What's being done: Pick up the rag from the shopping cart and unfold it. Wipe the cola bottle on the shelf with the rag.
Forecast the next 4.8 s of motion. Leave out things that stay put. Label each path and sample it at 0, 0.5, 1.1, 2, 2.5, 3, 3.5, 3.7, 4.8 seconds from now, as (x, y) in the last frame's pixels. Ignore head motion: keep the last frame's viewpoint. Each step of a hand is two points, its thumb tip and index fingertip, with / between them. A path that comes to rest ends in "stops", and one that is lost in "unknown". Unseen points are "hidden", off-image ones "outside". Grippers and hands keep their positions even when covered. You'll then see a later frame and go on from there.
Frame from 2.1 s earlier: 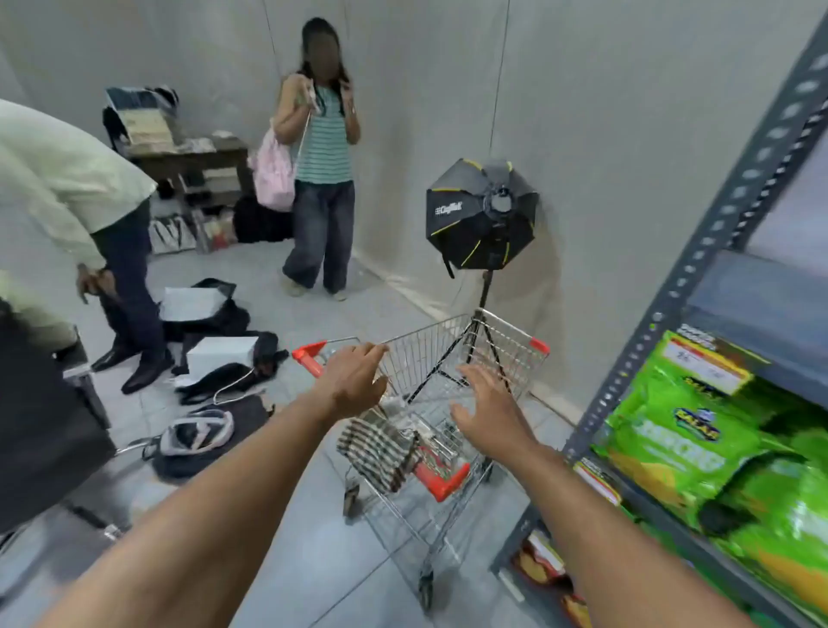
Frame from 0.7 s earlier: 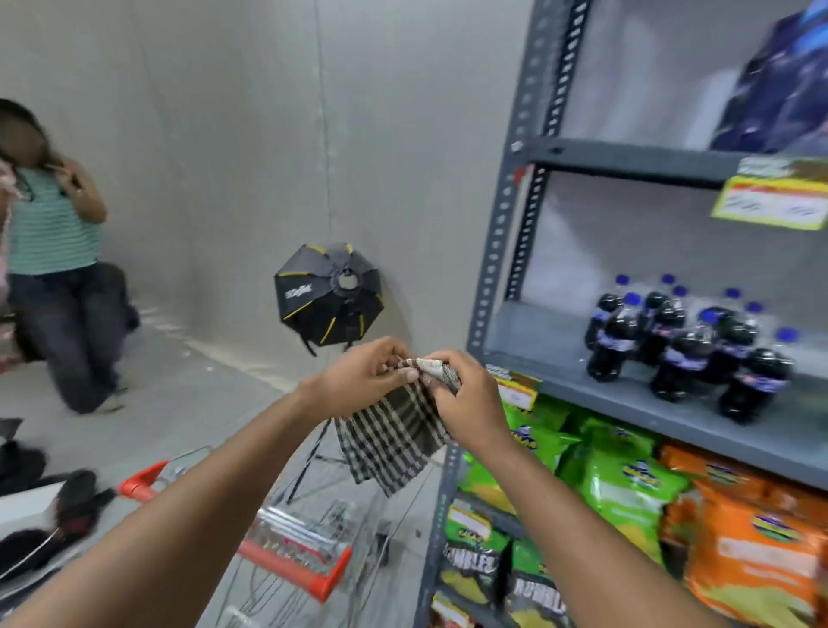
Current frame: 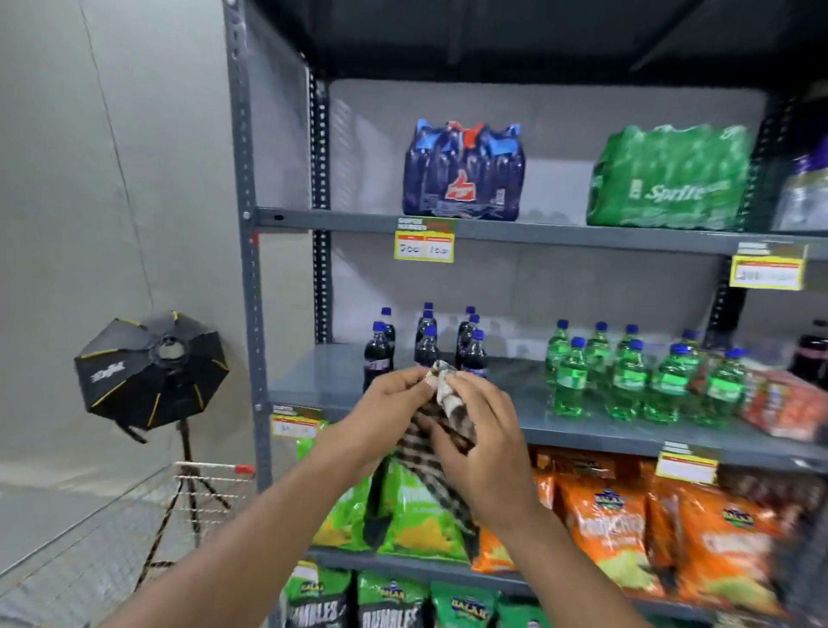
checkered rag: (430, 447) (463, 442) (438, 407) (429, 364) (426, 377) (419, 360) (429, 356) (414, 357) (427, 350)
small cola bottle: (427, 352) (427, 352) (427, 352) (417, 350) (424, 345) (421, 338) (420, 351) (415, 335) (411, 345)
left hand: (438, 381)/(457, 386) (456, 371)/(459, 386) (429, 319)/(431, 309) (428, 305)/(443, 315) (419, 299)/(435, 310) (420, 300)/(433, 312) (424, 298)/(439, 312) (414, 296)/(426, 308) (413, 293)/(424, 306)
right hand: (431, 420)/(450, 378) (493, 437)/(467, 390) (467, 408)/(446, 368) (451, 348)/(438, 323) (441, 378)/(420, 371) (421, 352)/(413, 353) (448, 337)/(428, 318) (422, 357)/(407, 350) (444, 345)/(424, 319)

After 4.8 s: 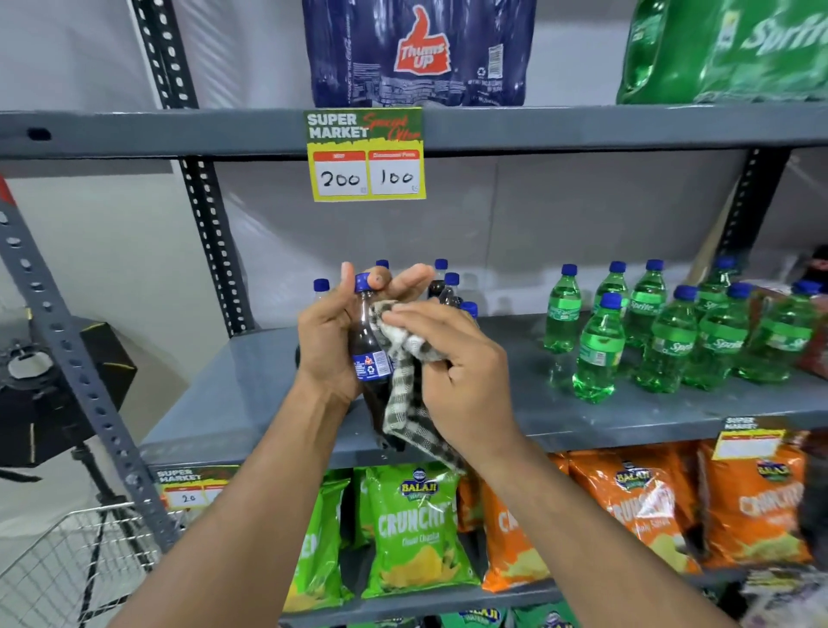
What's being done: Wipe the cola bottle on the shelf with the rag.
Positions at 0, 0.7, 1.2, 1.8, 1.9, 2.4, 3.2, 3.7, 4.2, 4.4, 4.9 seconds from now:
checkered rag: (409, 386) (402, 396) (411, 425) (438, 432) (441, 483) (492, 475) (535, 453) (531, 391) (537, 381) (516, 381) (557, 364)
small cola bottle: (373, 360) (363, 355) (393, 354) (409, 362) (404, 369) (393, 374) (417, 335) stops
small cola bottle: (470, 313) (470, 313) (470, 313) (470, 313) (470, 313) (470, 313) (476, 361) (515, 356) (529, 355) (522, 318) (521, 334)
left hand: (361, 263)/(386, 286) (347, 262)/(375, 282) (373, 264)/(400, 289) (394, 273)/(413, 296) (396, 283)/(416, 305) (393, 305)/(417, 318) (492, 307)/(483, 307) (504, 288)/(518, 308) (511, 269)/(526, 297) (501, 268)/(521, 292) (494, 266)/(513, 287)
right hand: (432, 353)/(391, 314) (433, 367)/(385, 329) (419, 401)/(390, 394) (432, 442)/(405, 429) (458, 453)/(420, 432) (524, 457)/(475, 411) (571, 434)/(524, 388) (547, 341)/(529, 305) (560, 338)/(521, 298) (519, 365)/(484, 355) (518, 384)/(478, 382)

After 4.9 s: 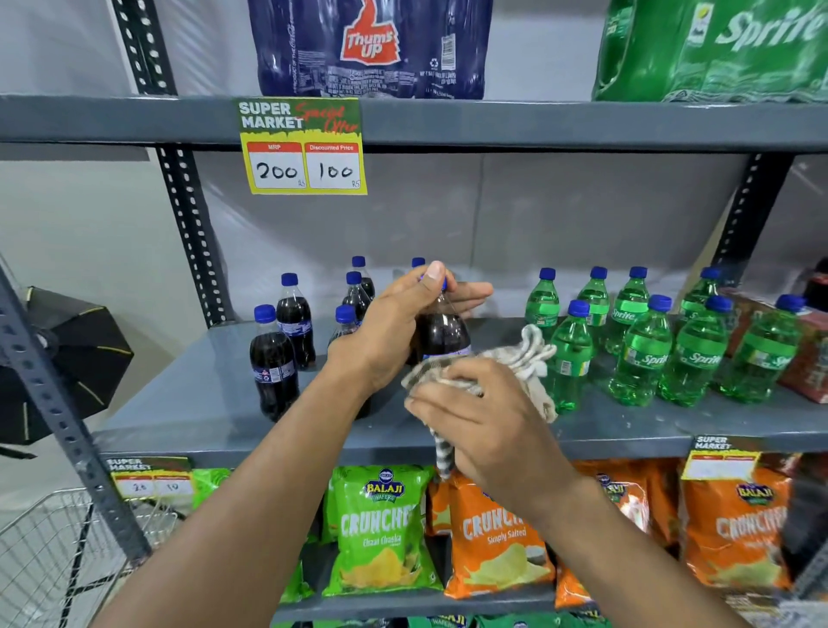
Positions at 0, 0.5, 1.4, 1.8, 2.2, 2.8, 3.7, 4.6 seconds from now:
checkered rag: (498, 373) (462, 411) (454, 442) (470, 456) (464, 427) (441, 474) (428, 417) (529, 471)
small cola bottle: (445, 341) (437, 348) (418, 350) (426, 357) (421, 355) (404, 359) (408, 346) (430, 364)
left hand: (441, 267)/(459, 290) (432, 261)/(450, 285) (404, 248)/(428, 276) (404, 252)/(430, 281) (415, 244)/(427, 275) (398, 247)/(406, 279) (417, 255)/(422, 285) (446, 294)/(455, 312)
right hand: (454, 392)/(418, 388) (489, 409)/(441, 385) (493, 409)/(450, 367) (467, 393)/(475, 347) (485, 399)/(458, 353) (480, 452)/(433, 402) (465, 390)/(412, 351) (568, 446)/(515, 404)

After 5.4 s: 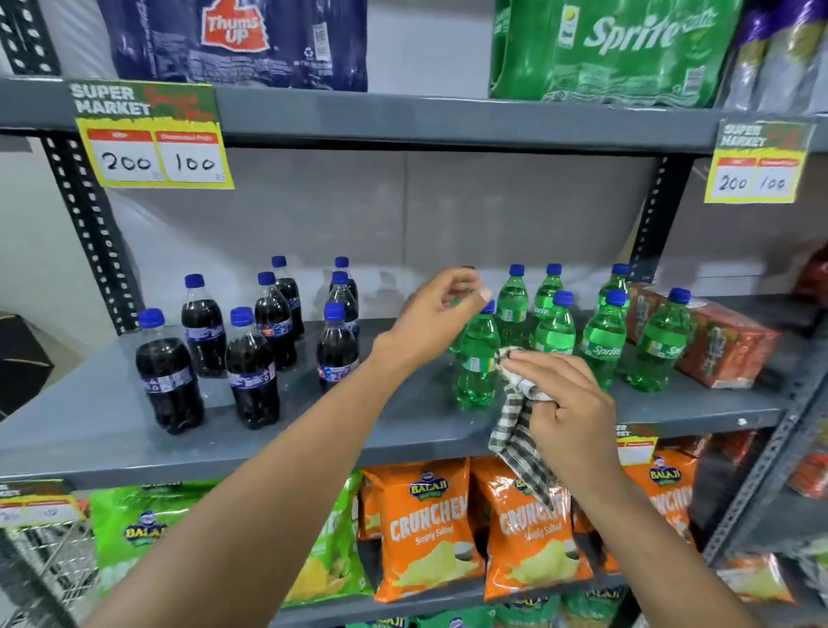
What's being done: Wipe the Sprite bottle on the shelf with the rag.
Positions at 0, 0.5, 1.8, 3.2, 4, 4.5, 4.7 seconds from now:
checkered rag: (517, 434) (582, 455) (482, 400) (438, 451) (457, 492) (502, 419) (510, 407)
small green Sprite bottle: (479, 359) (482, 358) (475, 329) (435, 346) (420, 362) (444, 361) (446, 347)
left hand: (487, 295)/(480, 280) (502, 297)/(511, 309) (477, 273)/(521, 296) (423, 249)/(464, 278) (402, 247)/(439, 276) (436, 275)/(455, 310) (437, 273)/(455, 306)
right hand: (556, 410)/(510, 361) (618, 435)/(570, 381) (513, 373)/(476, 332) (481, 411)/(433, 372) (498, 465)/(460, 397) (403, 440)/(399, 446) (412, 414)/(403, 413)

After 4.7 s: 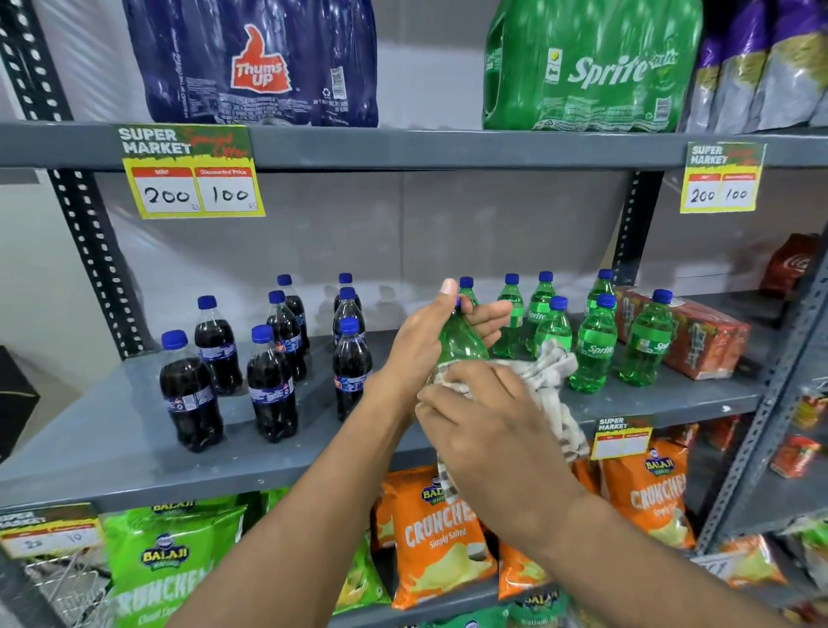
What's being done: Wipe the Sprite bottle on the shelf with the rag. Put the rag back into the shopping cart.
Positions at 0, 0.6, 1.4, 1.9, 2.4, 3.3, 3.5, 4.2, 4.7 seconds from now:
checkered rag: (530, 401) (475, 478) (537, 477) (576, 466) (577, 459) (344, 601) outside outside outside
small green Sprite bottle: (462, 352) (433, 388) (464, 385) (482, 366) (483, 366) (476, 366) (476, 366) hidden hidden
left hand: (452, 284)/(471, 314) (411, 286)/(437, 315) (471, 299)/(490, 326) (497, 300)/(497, 313) (499, 308)/(488, 310) (334, 569)/(331, 530) outside unknown
right hand: (443, 413)/(431, 413) (489, 420)/(471, 395) (556, 450)/(525, 415) (609, 449)/(560, 413) (610, 438)/(563, 422) (376, 544)/(319, 515) (205, 595)/(145, 586) outside outside

